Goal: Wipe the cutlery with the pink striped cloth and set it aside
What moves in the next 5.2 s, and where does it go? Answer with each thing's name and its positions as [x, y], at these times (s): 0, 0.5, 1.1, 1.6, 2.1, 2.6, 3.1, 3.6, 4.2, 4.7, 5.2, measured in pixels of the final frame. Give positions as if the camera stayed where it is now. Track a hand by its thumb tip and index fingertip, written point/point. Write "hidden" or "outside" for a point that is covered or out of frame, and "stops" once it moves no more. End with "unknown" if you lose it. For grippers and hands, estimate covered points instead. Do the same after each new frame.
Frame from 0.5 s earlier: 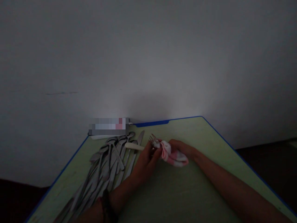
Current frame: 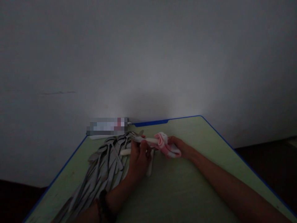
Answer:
pink striped cloth: [166, 145] [164, 148] [169, 133] [168, 133] [164, 135] [163, 137] [167, 136] stops
cream-handled fork: [148, 141] [146, 142] [147, 144] [159, 148] [160, 150] [160, 151] [163, 151] [164, 153] [163, 152] stops
left hand: [146, 140]/[146, 139] [155, 145]/[155, 143] [153, 146]/[155, 145] [162, 152]/[160, 150] [164, 155]/[159, 159] [162, 155]/[159, 158] [164, 156]/[161, 159] [165, 158]/[161, 161] [164, 157]/[162, 160] [164, 155]/[161, 160] [163, 155]/[162, 159]
right hand: [167, 144]/[164, 148] [164, 147]/[165, 149] [172, 131]/[166, 130] [169, 129]/[165, 129] [164, 135]/[161, 136] [162, 138]/[160, 137] [165, 131]/[161, 137] [167, 128]/[161, 134] [166, 130]/[160, 137] stops

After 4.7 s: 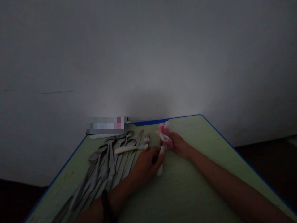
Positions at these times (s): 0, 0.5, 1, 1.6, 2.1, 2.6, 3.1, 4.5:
pink striped cloth: [165, 135] [166, 135] [170, 131] [171, 132] [165, 133] [164, 133] [173, 129] [166, 130]
cream-handled fork: [162, 151] [162, 151] [165, 147] [164, 142] [163, 145] [163, 146] [164, 141] [167, 144]
left hand: [164, 154]/[161, 159] [163, 154]/[162, 158] [166, 163]/[166, 147] [166, 164]/[168, 149] [167, 164]/[170, 157] [165, 166]/[171, 157] [165, 161]/[172, 151] [159, 155]/[168, 151]
right hand: [164, 131]/[158, 135] [166, 130]/[160, 136] [171, 125]/[168, 130] [170, 125]/[165, 128] [165, 131]/[161, 133] [164, 131]/[160, 133] [174, 121]/[165, 125] [168, 127]/[164, 130]

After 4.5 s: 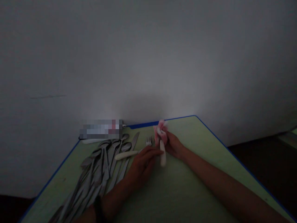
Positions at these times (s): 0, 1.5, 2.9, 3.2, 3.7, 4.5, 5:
pink striped cloth: [161, 132] [161, 132] [164, 129] [160, 132] [160, 131] [166, 128] [162, 129]
cream-handled fork: [162, 146] [160, 145] [159, 146] [159, 145] [158, 144] [160, 139] [156, 139]
left hand: [154, 157]/[162, 153] [159, 162]/[164, 155] [158, 164]/[163, 163] [159, 162]/[165, 158] [158, 161]/[164, 157] [155, 154]/[156, 141] [151, 149]/[154, 139]
right hand: [162, 129]/[158, 132] [162, 131]/[160, 133] [164, 128]/[159, 129] [161, 130]/[157, 134] [162, 129]/[157, 133] [167, 126]/[162, 131] [162, 132]/[159, 134]

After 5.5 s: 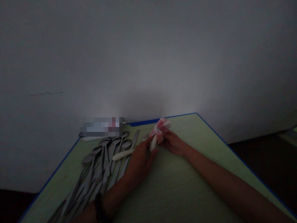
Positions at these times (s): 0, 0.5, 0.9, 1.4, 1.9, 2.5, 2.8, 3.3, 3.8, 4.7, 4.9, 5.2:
pink striped cloth: [161, 129] [165, 126] [167, 128] [162, 129] [165, 129] stops
left hand: [154, 150]/[153, 138] [155, 150]/[156, 140] [156, 154]/[158, 141] [157, 153]/[157, 140] [154, 152]/[155, 142] [156, 154]/[157, 142] [152, 149]/[154, 140] [155, 152]/[156, 141] [154, 151]/[155, 141] [155, 150]/[159, 149] [155, 150]/[157, 140] [156, 151]/[157, 139]
right hand: [161, 131]/[158, 132] [168, 124]/[164, 127] [169, 124]/[163, 132] [164, 126]/[159, 133] [166, 124]/[162, 132] [163, 127]/[162, 133] [164, 126]/[162, 132] [163, 128]/[162, 132] [164, 127]/[161, 132] [167, 124]/[162, 132] [170, 121]/[163, 130] [169, 121]/[163, 130]

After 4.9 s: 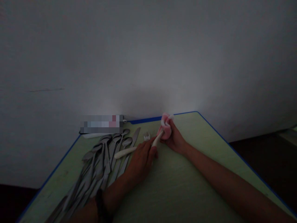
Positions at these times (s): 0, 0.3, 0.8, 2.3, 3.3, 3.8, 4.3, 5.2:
pink striped cloth: [166, 126] [166, 126] [162, 127] [160, 130] [162, 130] [168, 127] [167, 127] [163, 128]
cream-handled fork: [158, 138] [159, 138] [157, 140] [158, 144] [160, 143] [157, 137] [148, 132] [160, 135]
left hand: [155, 148]/[158, 138] [156, 149]/[158, 137] [157, 152]/[157, 138] [160, 158]/[165, 153] [163, 157]/[169, 152] [155, 152]/[161, 148] [148, 147]/[151, 137] [160, 154]/[162, 143]
right hand: [170, 119]/[163, 128] [170, 119]/[163, 128] [163, 125]/[160, 129] [161, 129]/[159, 132] [165, 125]/[161, 130] [175, 120]/[165, 119] [178, 121]/[170, 121] [165, 127]/[160, 126]

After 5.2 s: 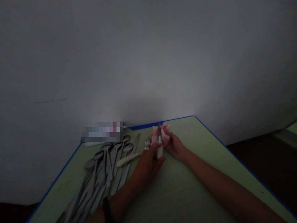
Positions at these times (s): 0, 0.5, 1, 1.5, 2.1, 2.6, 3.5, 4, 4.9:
pink striped cloth: [162, 134] [166, 133] [164, 136] [161, 137] [158, 148] [158, 148] [160, 147] [159, 142] [161, 139]
cream-handled fork: [160, 140] [163, 139] [162, 143] [161, 139] [157, 149] [148, 146] [145, 145] [141, 140] [151, 145]
left hand: [161, 159]/[162, 148] [159, 156]/[158, 149] [160, 157]/[159, 149] [160, 156]/[158, 150] [148, 145]/[151, 138] [135, 143]/[141, 139] [129, 141]/[135, 139] [145, 144]/[147, 142] [153, 148]/[156, 154]
right hand: [164, 132]/[160, 132] [168, 128]/[161, 129] [163, 132]/[161, 134] [162, 134]/[159, 138] [158, 149]/[158, 151] [159, 151]/[158, 151] [162, 145]/[161, 147] [159, 139]/[155, 139] [162, 137]/[159, 133]

